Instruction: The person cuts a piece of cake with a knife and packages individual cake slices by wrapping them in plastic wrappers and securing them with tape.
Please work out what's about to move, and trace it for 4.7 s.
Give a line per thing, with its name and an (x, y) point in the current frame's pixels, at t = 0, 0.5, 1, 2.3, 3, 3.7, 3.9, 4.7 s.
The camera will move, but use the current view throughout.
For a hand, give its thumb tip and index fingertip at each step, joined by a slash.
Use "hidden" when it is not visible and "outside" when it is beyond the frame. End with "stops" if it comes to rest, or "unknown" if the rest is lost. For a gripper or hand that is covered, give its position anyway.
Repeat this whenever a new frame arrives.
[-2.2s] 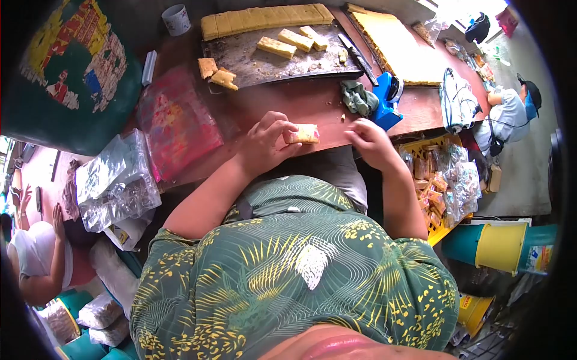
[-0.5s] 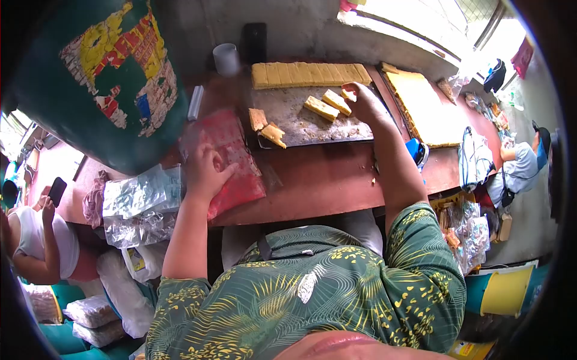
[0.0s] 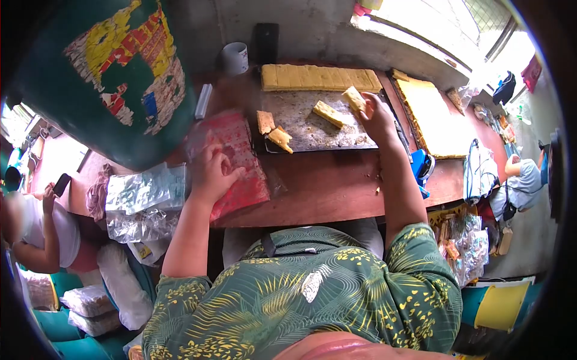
yellow cake slice: (365, 112) (379, 162) (381, 167) (332, 188) (341, 190) (330, 194) (331, 195) (327, 203)
clear red-printed plastic wrapper: hidden (223, 151) (259, 132) (327, 167) (342, 189) (331, 192) (332, 191) (328, 202)
left hand: (240, 172)/(223, 166) (233, 164)/(225, 164) (289, 160)/(285, 158) (323, 158)/(326, 143) (334, 191)/(346, 171) (308, 190)/(312, 190) (315, 194)/(316, 188) (301, 211)/(302, 208)
right hand: (358, 114)/(362, 97) (372, 173)/(379, 155) (379, 174)/(383, 159) (337, 229)/(333, 215) (346, 192)/(349, 183) (355, 188)/(350, 188) (349, 194)/(348, 188) (352, 215)/(345, 209)

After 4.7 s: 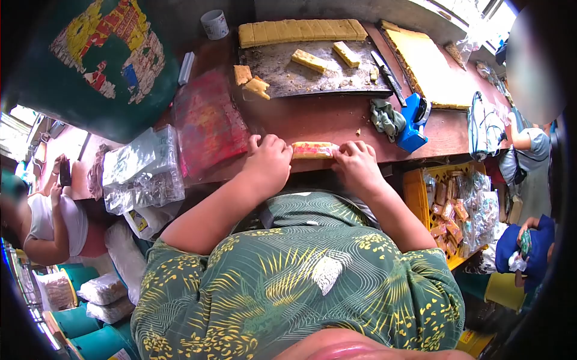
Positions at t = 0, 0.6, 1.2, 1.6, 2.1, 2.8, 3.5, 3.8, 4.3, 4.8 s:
yellow cake slice: (313, 149) (328, 130) (329, 148) (331, 150) (331, 149) (330, 149) hidden hidden hidden hidden
yellow cake slice: (346, 54) (346, 54) (346, 54) (346, 54) (346, 54) (346, 54) (346, 54) (345, 53) (368, 95) (391, 118)
clear red-printed plastic wrapper: (314, 148) (328, 132) (329, 148) (331, 150) (331, 149) (330, 149) hidden hidden hidden hidden
left hand: (285, 158)/(286, 156) (314, 132)/(316, 126) (327, 168)/(328, 133) (328, 167)/(332, 137) (328, 166)/(331, 135) (320, 131)/(328, 112) (324, 147)/(313, 147) (240, 123)/(237, 121) (246, 134)/(235, 115) (351, 103)/(356, 89)
right hand: (341, 162)/(333, 155) (334, 160)/(348, 132) (412, 137)/(420, 126) (421, 125)/(421, 133) (345, 170)/(347, 165) (328, 169)/(329, 130) (405, 110)/(412, 95) (345, 59)/(354, 44) (370, 102)/(374, 85) (390, 129)/(392, 107)

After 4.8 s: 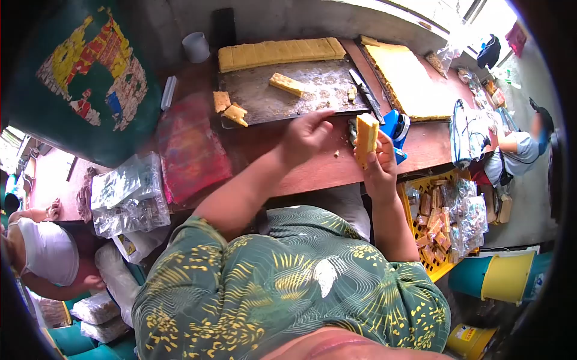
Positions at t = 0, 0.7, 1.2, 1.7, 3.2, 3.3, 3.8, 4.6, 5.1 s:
yellow cake slice: (366, 140) (305, 137) (344, 133) (344, 131) stops
left hand: (327, 127)/(331, 113) (198, 148)/(188, 150) (274, 143)/(272, 136) (325, 151)/(328, 142) (327, 142)/(327, 140) (327, 142)/(326, 140) (325, 139)/(320, 135) (328, 138)/(328, 135) (324, 128)/(320, 126)
right hand: (366, 152)/(368, 128) (321, 141)/(305, 129) (349, 139)/(342, 127) (343, 138)/(343, 124) (341, 136)/(349, 124) (340, 136)/(349, 124) (342, 136)/(349, 125) stops

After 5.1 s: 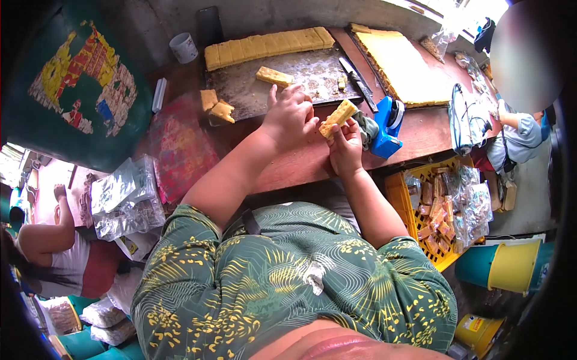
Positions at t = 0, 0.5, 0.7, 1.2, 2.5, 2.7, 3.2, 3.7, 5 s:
left hand: (313, 119)/(308, 117) (320, 130)/(320, 127) (320, 131)/(319, 128) (313, 124)/(309, 123) (314, 117)/(310, 114) (319, 122)/(320, 120) (324, 131)/(321, 128) (321, 121)/(316, 119) (315, 111)/(311, 107)

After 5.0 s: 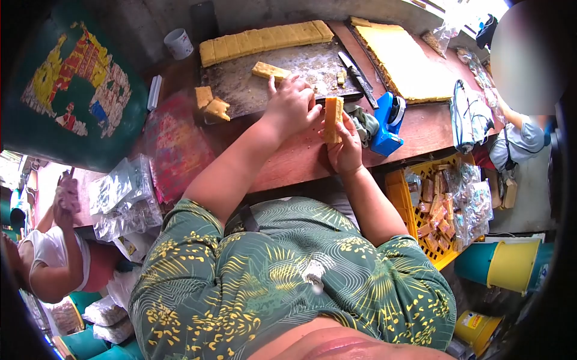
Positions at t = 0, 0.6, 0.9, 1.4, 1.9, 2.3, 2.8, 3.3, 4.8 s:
yellow cake slice: (334, 120) (331, 121) (265, 165) (242, 164) (359, 123) (274, 168) (343, 121) (337, 121) (280, 155)
clear red-printed plastic wrapper: hidden hidden hidden hidden hidden hidden (176, 140) (163, 127) (274, 137)
left hand: (312, 108)/(308, 104) (240, 198)/(238, 196) (212, 259)/(214, 257) (183, 174)/(177, 150) (334, 204)/(344, 177) (189, 143)/(177, 141) (191, 146)/(181, 148) (166, 128)/(171, 127) (267, 132)/(265, 118)
right hand: (337, 124)/(334, 107) (334, 126)/(331, 109) (280, 161)/(270, 136) (262, 159)/(254, 132) (370, 132)/(365, 109) (288, 167)/(282, 140) (349, 127)/(343, 111) (344, 126)/(339, 112) (309, 188)/(303, 173)

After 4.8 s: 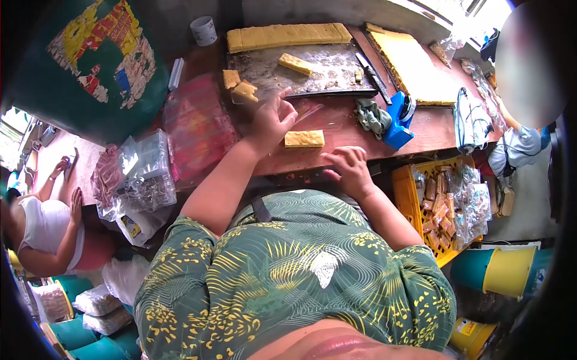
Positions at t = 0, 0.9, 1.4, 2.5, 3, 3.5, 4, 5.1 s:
clear red-printed plastic wrapper: (299, 121) (307, 138) (305, 140) (305, 138) (308, 133) (304, 139) stops
left hand: (293, 115)/(292, 103) (305, 139)/(312, 110) (280, 136)/(284, 135) (281, 138)/(279, 138) (295, 135)/(302, 123) (311, 157)/(304, 124) stops
right hand: (328, 173)/(324, 156) (316, 144)/(320, 139) (326, 138)/(324, 139) (329, 142)/(328, 143) (319, 149)/(323, 126) (313, 159)/(308, 152) stops

